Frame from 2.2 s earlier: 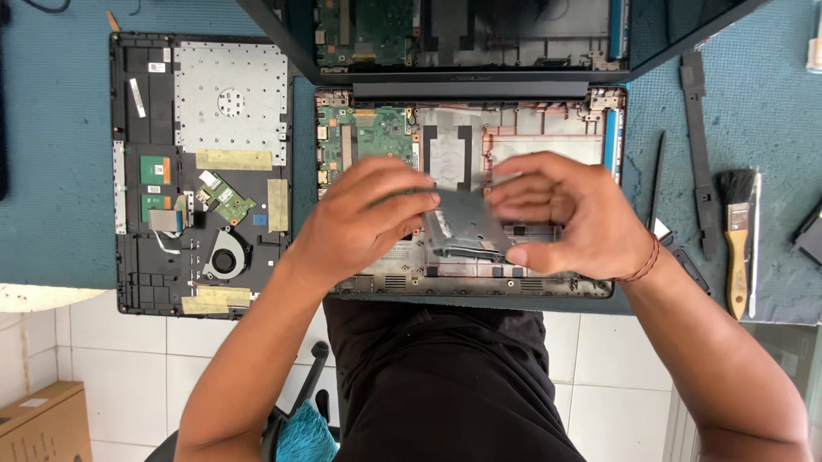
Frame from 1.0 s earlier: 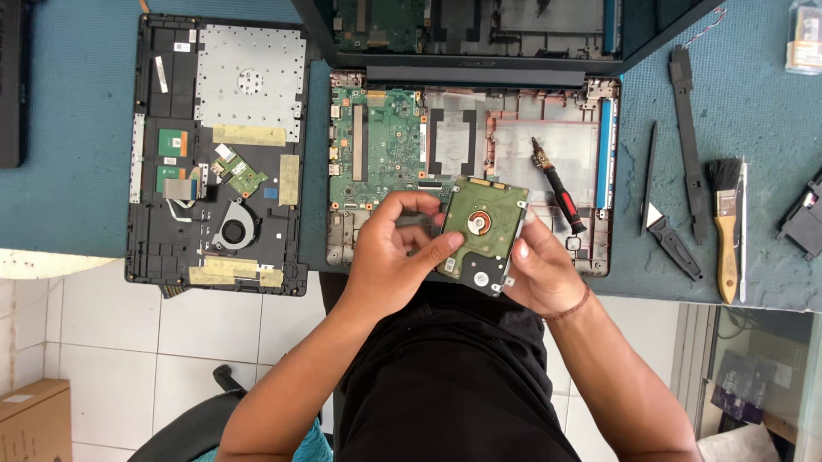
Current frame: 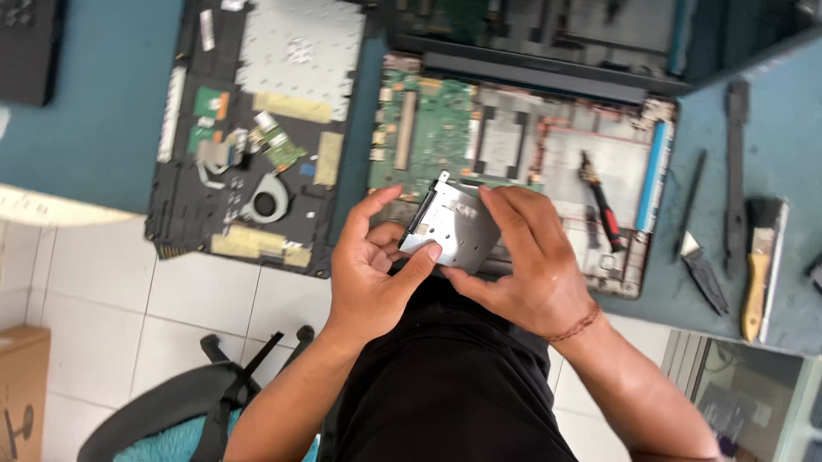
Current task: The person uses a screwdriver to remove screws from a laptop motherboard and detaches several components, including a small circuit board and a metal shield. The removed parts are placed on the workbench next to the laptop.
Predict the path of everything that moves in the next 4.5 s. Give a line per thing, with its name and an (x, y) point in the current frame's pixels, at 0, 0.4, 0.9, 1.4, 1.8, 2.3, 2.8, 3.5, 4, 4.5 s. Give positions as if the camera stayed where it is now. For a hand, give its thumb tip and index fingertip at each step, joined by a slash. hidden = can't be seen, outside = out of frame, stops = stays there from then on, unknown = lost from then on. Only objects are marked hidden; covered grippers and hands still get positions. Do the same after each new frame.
hard drive in metal caddy: (452, 226) (345, 181) (294, 84) (302, 74) (310, 78) stops
left hand: (431, 249)/(394, 191) (315, 210)/(282, 163) (280, 139)/(259, 107) (304, 134)/(278, 92) (331, 165)/(302, 108) (454, 252)/(451, 239) (507, 262)/(499, 258) (492, 248)/(487, 249) (492, 244)/(488, 245) (471, 240)/(478, 241)
right hand: (453, 253)/(485, 194) (371, 207)/(338, 137) (309, 124)/(302, 46) (311, 112)/(294, 30) (315, 151)/(308, 91) (560, 242)/(575, 223) (612, 225)/(632, 221) (610, 215)/(618, 208) (616, 220)/(619, 208) (633, 214)/(625, 205)

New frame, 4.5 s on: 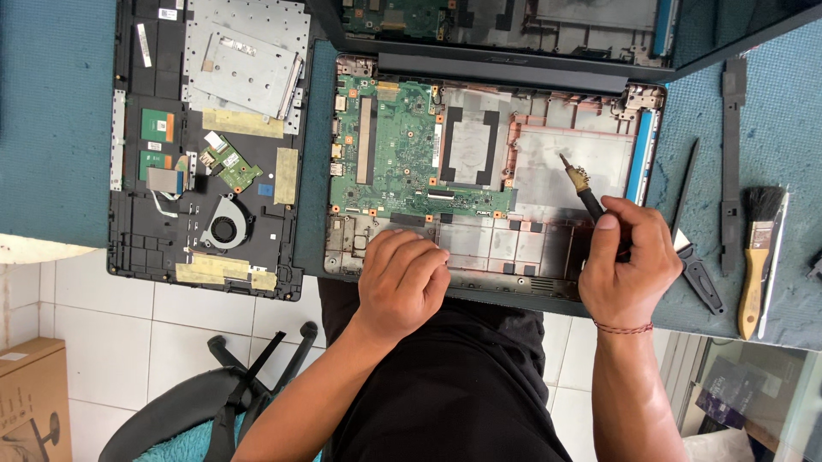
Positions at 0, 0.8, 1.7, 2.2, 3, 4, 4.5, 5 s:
black and red screwdriver: (592, 205) (586, 210) (588, 184) (568, 170) (541, 177) (538, 174) (553, 164) (541, 174)
left hand: (436, 250)/(443, 252) (436, 254)/(445, 258) (508, 245)/(503, 219) (506, 224)/(502, 180) (505, 221)/(499, 196) stops
right hand: (614, 216)/(606, 204) (585, 213)/(605, 207) (586, 177)/(608, 159) (565, 173)/(568, 142) (533, 175)/(541, 168) (541, 172)/(537, 157) (537, 150)/(569, 148) (544, 168)/(536, 164)

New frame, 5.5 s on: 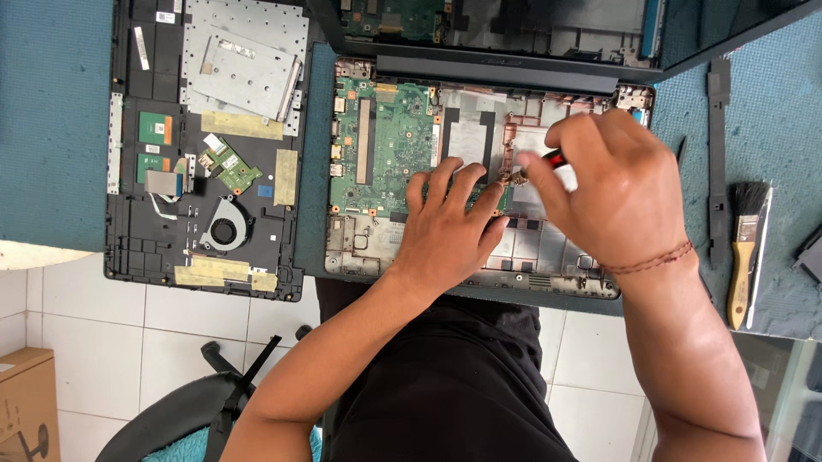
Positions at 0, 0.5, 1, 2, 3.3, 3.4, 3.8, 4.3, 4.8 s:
black and red screwdriver: (546, 163) (541, 170) (546, 167) (549, 162) (553, 169) (546, 172) (551, 170) (577, 169) (545, 225)
left hand: (504, 219)/(495, 189) (503, 219)/(496, 191) (503, 219)/(497, 189) (497, 216)/(492, 191) (502, 217)/(492, 191) (502, 217)/(494, 190) (502, 217)/(493, 191) (503, 222)/(492, 192) (474, 254)/(474, 249)
right hand: (519, 151)/(561, 149) (537, 154)/(544, 159) (532, 155)/(553, 147) (531, 146)/(563, 146) (544, 158)/(555, 154) (549, 175)/(547, 161) (535, 162)/(560, 151) (577, 150)/(596, 141) (560, 206)/(571, 196)

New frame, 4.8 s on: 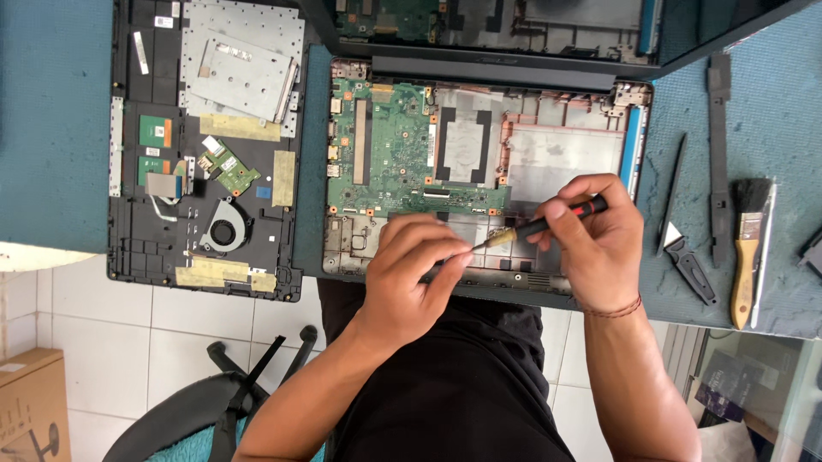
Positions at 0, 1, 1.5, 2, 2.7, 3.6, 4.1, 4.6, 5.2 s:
black and red screwdriver: (542, 225) (447, 293) (422, 298) (420, 277) (450, 257) (433, 149) (333, 66) (327, 56) (324, 56)
left hand: (469, 254)/(469, 249) (424, 294)/(424, 290) (409, 308)/(406, 295) (393, 286)/(387, 274) (364, 242)/(371, 236) (384, 208)/(329, 142) (420, 196)/(346, 121) (400, 183)/(320, 109) (391, 196)/(324, 113)
right hand: (557, 205)/(568, 196) (454, 298)/(460, 302) (432, 302)/(424, 314) (430, 277)/(435, 267) (448, 257)/(464, 243) (433, 146)/(436, 123) (344, 64)/(311, 44) (336, 59)/(301, 34) (336, 57)/(301, 41)

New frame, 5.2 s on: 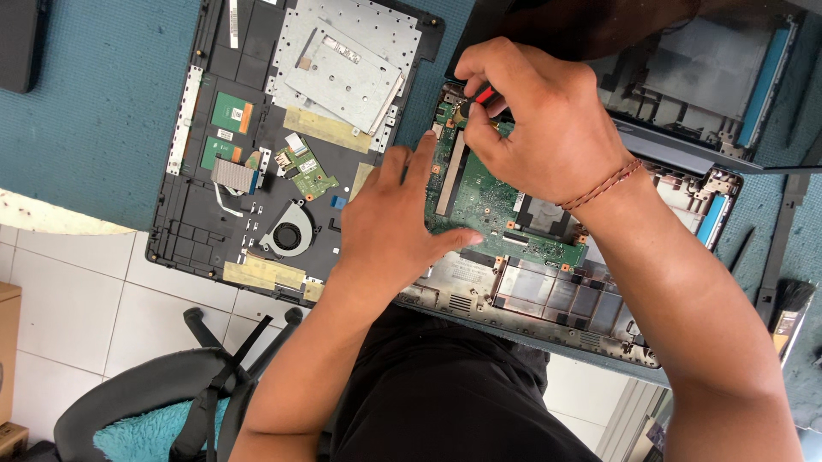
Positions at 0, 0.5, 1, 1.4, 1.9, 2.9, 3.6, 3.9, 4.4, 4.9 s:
black and red screwdriver: (479, 98) (470, 106) (461, 114) (456, 123) (458, 122) (462, 120) hidden hidden hidden (475, 113)
right hand: (489, 99)/(464, 78) (463, 111)/(475, 108) (480, 120)/(459, 102) (463, 116)/(469, 96) (466, 100)/(475, 103) (485, 111)/(466, 96) (461, 108)/(482, 89) (462, 104)/(487, 92) (464, 107)/(480, 86) (487, 113)/(470, 87)

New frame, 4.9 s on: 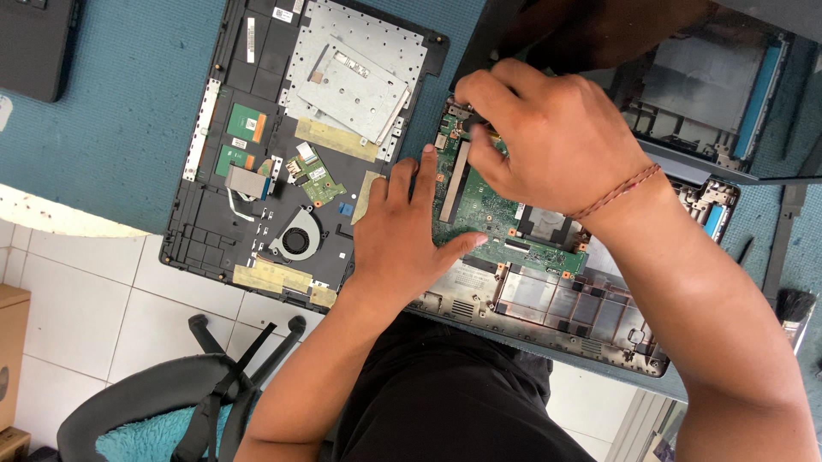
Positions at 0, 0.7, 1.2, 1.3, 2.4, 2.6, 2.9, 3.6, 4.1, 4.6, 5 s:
black and red screwdriver: (477, 123) (472, 115) (560, 215) (560, 234) (515, 321) (509, 293) (491, 190) (471, 163) (434, 179) (453, 169) (450, 174)
left hand: (484, 234)/(428, 149) (483, 233)/(428, 150) (472, 260)/(463, 225) (477, 276)/(472, 247) (486, 323)/(478, 305) (462, 292)/(461, 272) (457, 257)/(432, 192) (463, 241)/(421, 179) stops
right hand: (488, 124)/(472, 99) (476, 111)/(479, 110) (576, 188)/(582, 195) (578, 210)/(580, 216) (531, 327)/(538, 325) (531, 293)/(524, 286) (495, 175)/(512, 184) (462, 157)/(476, 153) (445, 176)/(436, 173) (461, 175)/(434, 153) (461, 173)/(433, 151)

